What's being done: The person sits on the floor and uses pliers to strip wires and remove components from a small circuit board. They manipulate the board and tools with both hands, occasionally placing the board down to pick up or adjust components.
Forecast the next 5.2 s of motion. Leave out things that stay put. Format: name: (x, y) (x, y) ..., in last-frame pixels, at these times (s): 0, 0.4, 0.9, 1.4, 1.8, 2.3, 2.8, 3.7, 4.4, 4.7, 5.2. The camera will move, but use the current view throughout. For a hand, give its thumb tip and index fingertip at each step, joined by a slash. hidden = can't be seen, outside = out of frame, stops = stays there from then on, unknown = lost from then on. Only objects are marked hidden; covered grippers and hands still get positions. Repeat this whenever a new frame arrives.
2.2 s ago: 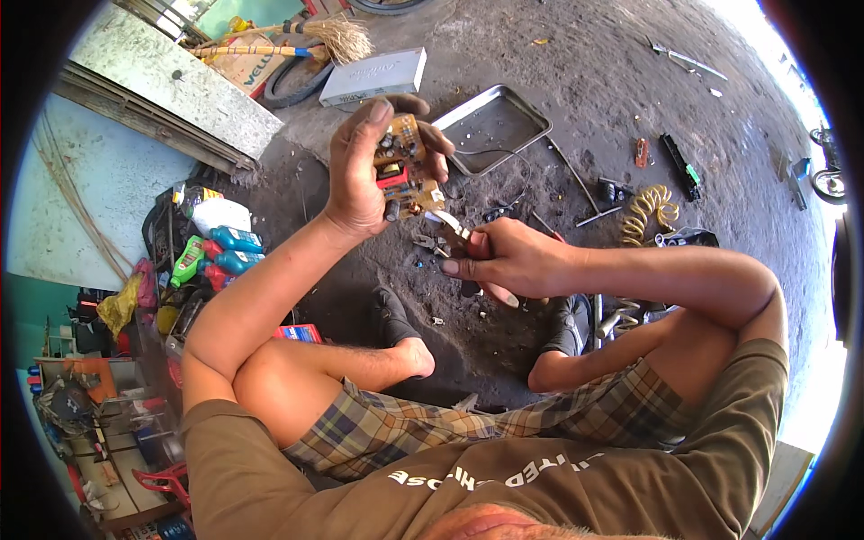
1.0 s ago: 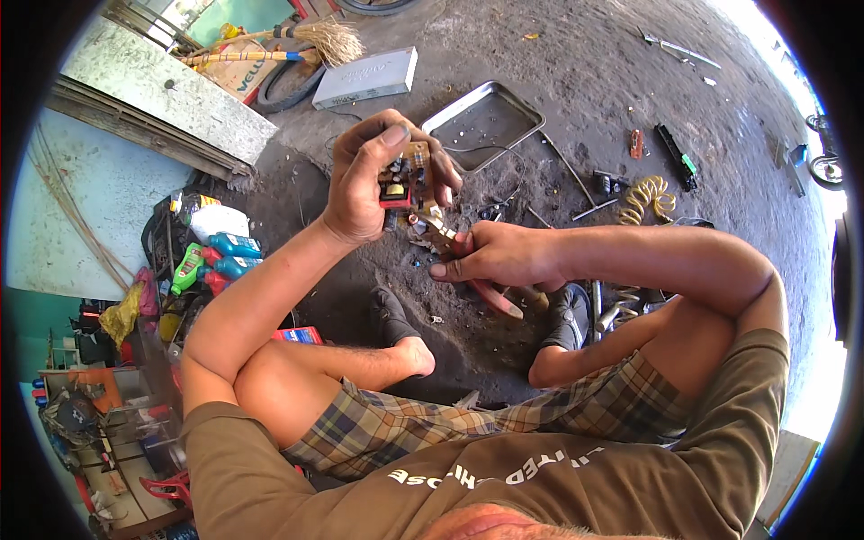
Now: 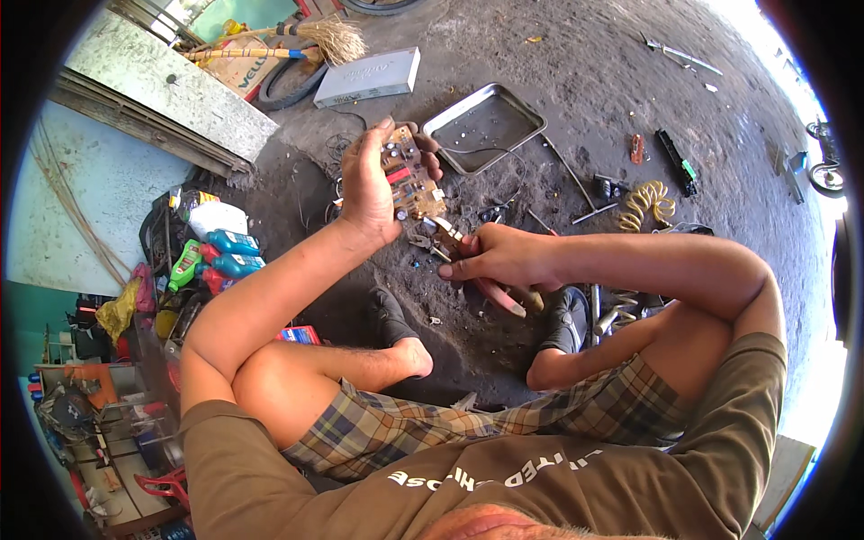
small brown and green circuit board: (410, 177) (422, 186) (437, 192) (441, 189) (427, 199) (414, 197) (437, 199) (463, 166) (456, 174) (415, 174) (416, 158)
red-handled cutting pliers: (462, 244) (465, 244) (466, 246) (466, 245) (465, 249) (478, 234) (473, 186) (500, 156) (513, 155) (527, 140) (461, 243)
left hand: (385, 122)/(414, 132) (418, 126)/(443, 142) (449, 137)/(457, 160) (458, 141)/(461, 164) (437, 137)/(449, 158) (402, 134)/(444, 161) (431, 121)/(476, 173) (462, 149)/(479, 190) (445, 178)/(467, 190) (375, 136)/(440, 163) (381, 134)/(432, 157)
right hand: (446, 277)/(482, 291) (452, 275)/(486, 286) (456, 279)/(486, 284) (455, 273)/(491, 273) (458, 274)/(490, 270) (472, 267)/(503, 268) (450, 224)/(456, 157) (457, 197)/(482, 152) (475, 175)/(478, 170) (493, 169)/(499, 180) (462, 277)/(467, 270)

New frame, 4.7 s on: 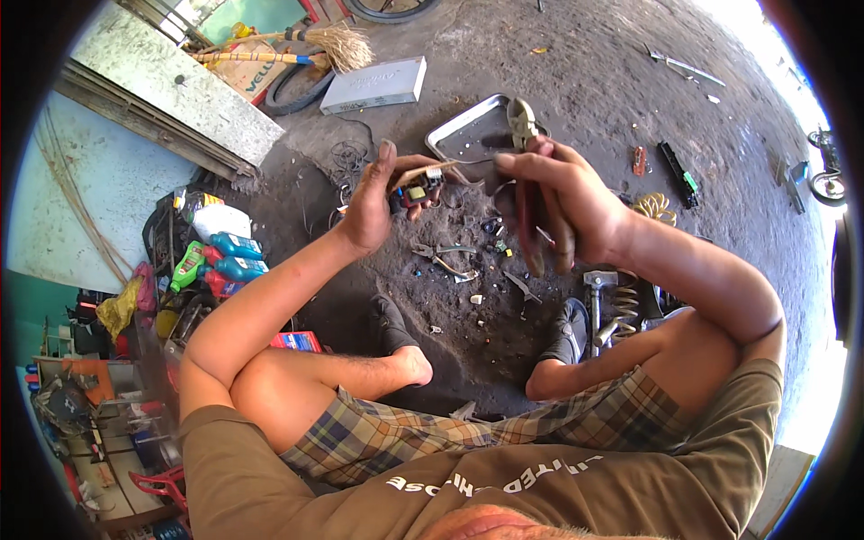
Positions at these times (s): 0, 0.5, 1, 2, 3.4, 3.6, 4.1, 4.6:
small brown and green circuit board: (420, 181) (421, 165) (437, 172) (414, 165) (432, 193) (425, 183) (398, 166) (413, 205)
red-handled cutting pliers: (532, 150) (464, 251) (465, 230) (465, 231) (508, 174) (501, 192) (481, 226) (463, 252)
left hand: (381, 142)/(445, 171) (388, 140)/(437, 165) (411, 154)/(443, 168) (414, 153)/(432, 168) (425, 176)/(469, 183) (415, 196)/(464, 165) (411, 201)/(446, 155) (389, 137)/(475, 205)
right hand: (498, 177)/(504, 189) (464, 285)/(469, 279) (459, 263)/(469, 256) (465, 253)/(481, 254) (483, 196)/(493, 206) (482, 215)/(496, 231) (472, 252)/(485, 258) (460, 282)/(482, 301)

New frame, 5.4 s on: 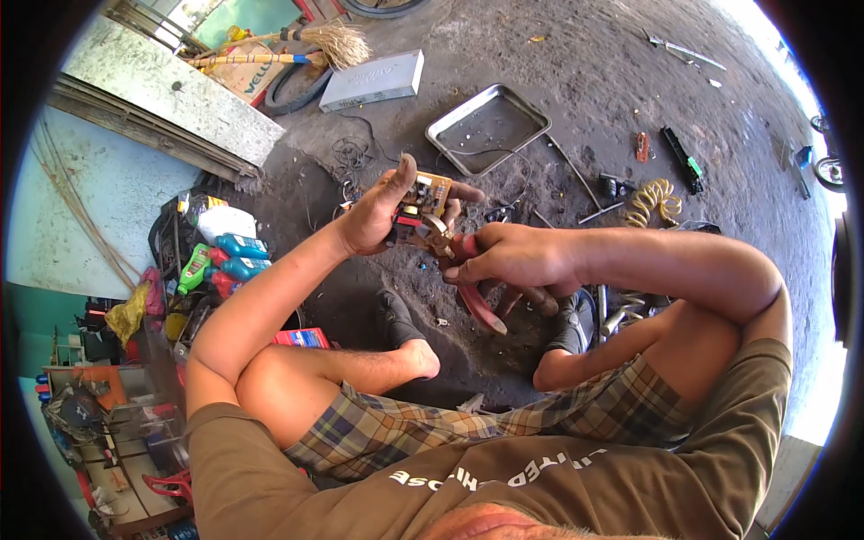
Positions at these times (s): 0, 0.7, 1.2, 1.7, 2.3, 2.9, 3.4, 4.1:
small brown and green circuit board: (420, 209) (419, 204) (419, 207) (438, 218) (419, 200) (399, 179) (398, 190) (405, 196)
red-handled cutting pliers: (456, 248) (454, 246) (456, 247) (461, 254) (457, 246) (458, 278) (461, 261) (459, 244)
left hand: (403, 154)/(470, 196) (392, 155)/(471, 196) (390, 166)/(469, 201) (437, 213)/(471, 219) (388, 172)/(464, 194) (354, 142)/(435, 152) (401, 165)/(420, 162) (361, 139)/(444, 181)
right hand: (449, 278)/(459, 286) (457, 288)/(475, 283) (460, 286)/(475, 286) (468, 284)/(482, 284) (459, 278)/(471, 277) (470, 300)/(468, 285) (466, 297)/(463, 294) (461, 286)/(462, 290)

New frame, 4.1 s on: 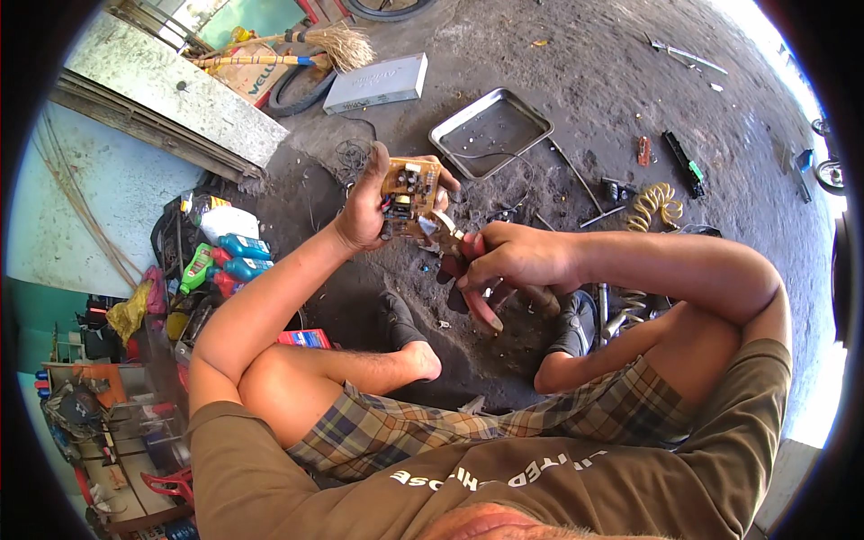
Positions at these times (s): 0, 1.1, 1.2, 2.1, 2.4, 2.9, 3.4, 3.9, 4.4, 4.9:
small brown and green circuit board: (410, 197) (444, 217) (444, 217) (446, 226) (443, 213) (444, 179) (460, 177) (461, 155) (440, 113) (443, 114)
red-handled cutting pliers: (463, 246) (470, 250) (470, 250) (477, 256) (479, 242) (490, 193) (515, 176) (511, 157) (492, 118) (488, 114)
left hand: (367, 140)/(449, 183) (431, 162)/(478, 213) (431, 163)/(478, 212) (444, 177)/(476, 225) (424, 163)/(464, 203) (402, 135)/(451, 162) (445, 179)/(443, 154) (453, 152)/(441, 134) (434, 111)/(417, 101) (436, 112)/(423, 107)
right hand: (465, 287)/(466, 291) (461, 279)/(471, 300) (461, 277)/(471, 299) (473, 290)/(487, 298) (483, 280)/(490, 283) (466, 216)/(487, 189) (479, 191)/(486, 175) (467, 171)/(479, 163) (450, 129)/(468, 119) (450, 126)/(471, 123)

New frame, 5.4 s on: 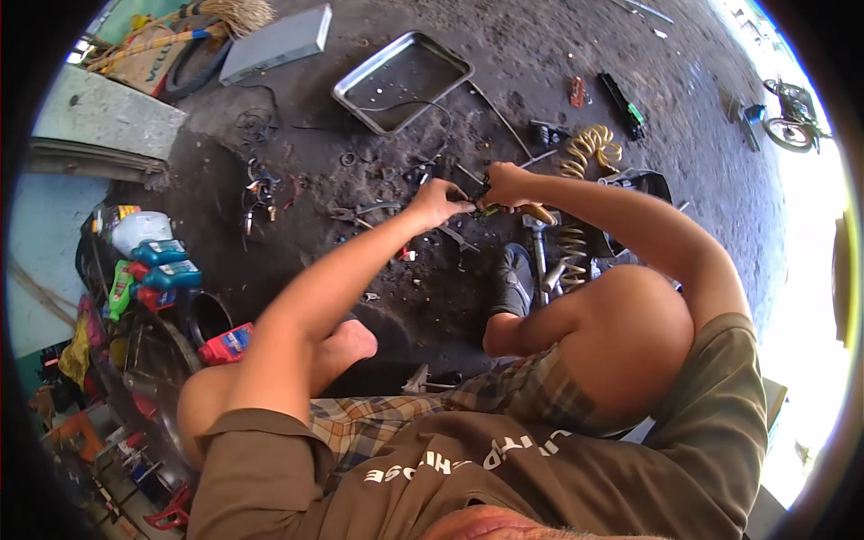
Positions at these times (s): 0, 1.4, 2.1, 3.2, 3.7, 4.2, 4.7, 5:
small brown and green circuit board: (483, 204) (540, 171) (522, 155) (530, 146) (518, 148) (517, 147) (530, 160) (537, 183)
red-handled cutting pliers: (521, 205) (560, 164) (552, 161) (563, 165) (555, 169) (546, 170) (549, 175) (548, 207)
left hand: (473, 208)/(465, 201) (461, 130)/(472, 151) (435, 112)/(438, 95) (454, 126)/(460, 96) (496, 131)/(503, 137) (499, 144)/(492, 129) (511, 150)/(500, 138) (489, 149)/(480, 139)
right hand: (478, 209)/(500, 205) (544, 178)/(555, 174) (531, 163)/(546, 164) (530, 163)/(553, 161) (531, 170)/(546, 149) (516, 165)/(532, 161) (527, 170)/(531, 167) (535, 187)/(533, 185)

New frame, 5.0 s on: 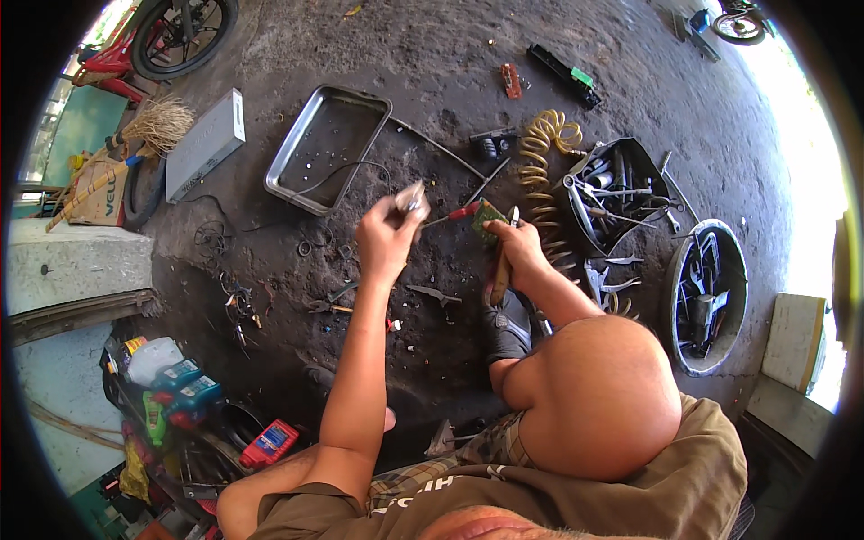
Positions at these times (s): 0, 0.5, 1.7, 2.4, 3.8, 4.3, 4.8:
small brown and green circuit board: (489, 219) (459, 207) (389, 227) (398, 225) (402, 238) (407, 235) (416, 236)
red-handled cutting pliers: (509, 240) (484, 234) (456, 237) (451, 239) (448, 257) (447, 256) (458, 264)
brown circuit board fragment: (412, 201) (386, 53) stops
left hand: (420, 211)/(409, 200) (424, 218)/(447, 202) (402, 252)/(386, 199) (393, 219)/(396, 206) (368, 198)/(386, 219) (380, 188)/(388, 222) (399, 196)/(403, 228)
right hand: (487, 225)/(486, 221) (462, 215)/(458, 218) (458, 268)/(453, 226) (461, 266)/(460, 240) (458, 287)/(451, 259) (471, 277)/(459, 251) (469, 289)/(467, 278)

